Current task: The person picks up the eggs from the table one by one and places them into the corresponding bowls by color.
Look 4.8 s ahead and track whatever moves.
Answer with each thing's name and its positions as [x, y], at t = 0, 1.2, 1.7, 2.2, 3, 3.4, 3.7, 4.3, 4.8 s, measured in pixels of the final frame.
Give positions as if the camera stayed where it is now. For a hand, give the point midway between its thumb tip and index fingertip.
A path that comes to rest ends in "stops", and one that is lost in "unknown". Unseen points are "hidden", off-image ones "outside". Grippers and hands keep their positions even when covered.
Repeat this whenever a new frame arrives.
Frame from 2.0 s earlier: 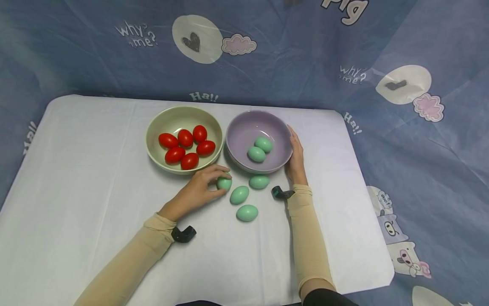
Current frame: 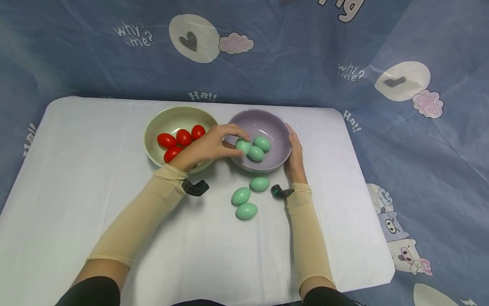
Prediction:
mint green egg: [243, 147] [258, 131] [259, 133] stops
left hand: [239, 148] [254, 132] [255, 135] [256, 131] [248, 145] [243, 167] [238, 183] [237, 198] [239, 199]

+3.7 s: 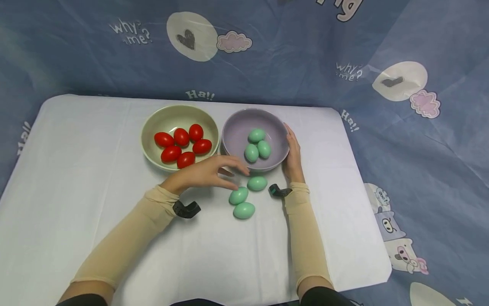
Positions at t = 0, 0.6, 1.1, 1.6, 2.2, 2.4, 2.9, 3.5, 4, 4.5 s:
mint green egg: [238, 196] [239, 196] [239, 196] [238, 192] [240, 183] [243, 174] [240, 150] [250, 137] [252, 129] [253, 130]
left hand: [236, 182] [235, 198] [236, 198] [234, 194] [237, 184] [239, 177] [238, 153] [247, 139] [249, 130] [249, 131]

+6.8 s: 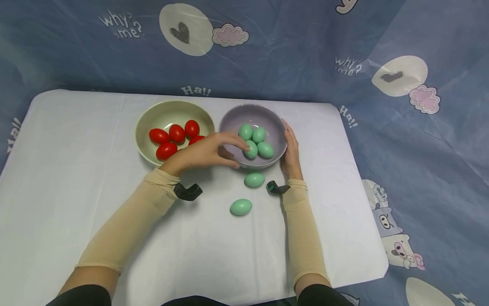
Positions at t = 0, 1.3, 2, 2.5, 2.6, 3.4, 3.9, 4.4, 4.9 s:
mint green egg: [241, 207] [241, 207] [242, 208] [241, 203] [240, 201] [238, 180] [243, 161] [248, 146] [250, 133]
left hand: [236, 160] [236, 209] [238, 211] [236, 206] [236, 205] [234, 183] [239, 165] [244, 149] [247, 135]

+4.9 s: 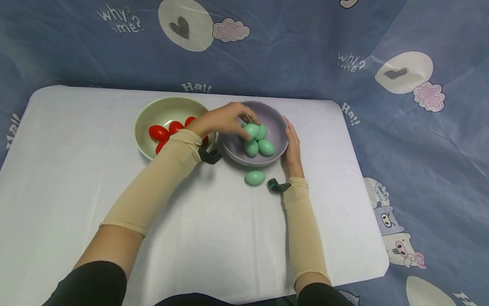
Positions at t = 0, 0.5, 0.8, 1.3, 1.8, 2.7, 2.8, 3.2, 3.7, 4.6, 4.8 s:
mint green egg: [251, 131] [252, 124] [254, 120] [260, 121] [257, 126] [252, 124] stops
left hand: [248, 133] [249, 125] [251, 122] [257, 123] [253, 128] [250, 128] [248, 129] [243, 144] [232, 160] [230, 181] [235, 185]

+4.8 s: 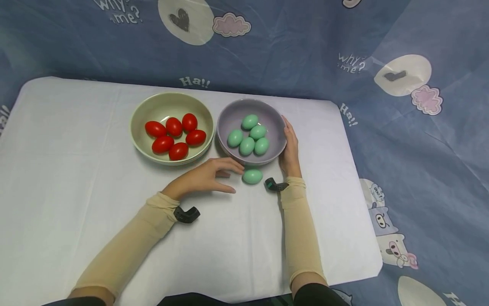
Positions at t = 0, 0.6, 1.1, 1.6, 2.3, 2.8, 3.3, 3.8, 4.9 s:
mint green egg: [252, 176] [256, 183] [271, 201] [268, 207] [261, 200] [257, 191] [254, 181] [248, 149] [244, 120]
left hand: [232, 183] [243, 191] [259, 204] [267, 210] [258, 203] [254, 195] [251, 184] [244, 152] [242, 123]

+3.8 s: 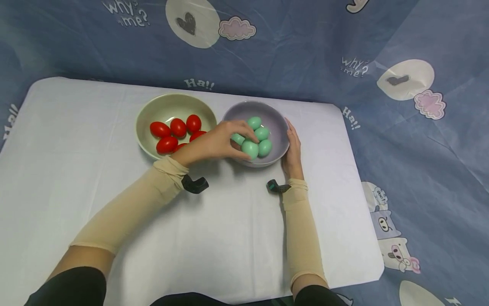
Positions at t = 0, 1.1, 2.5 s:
mint green egg: [250, 150] [247, 121] [247, 127]
left hand: [247, 152] [245, 124] [246, 127]

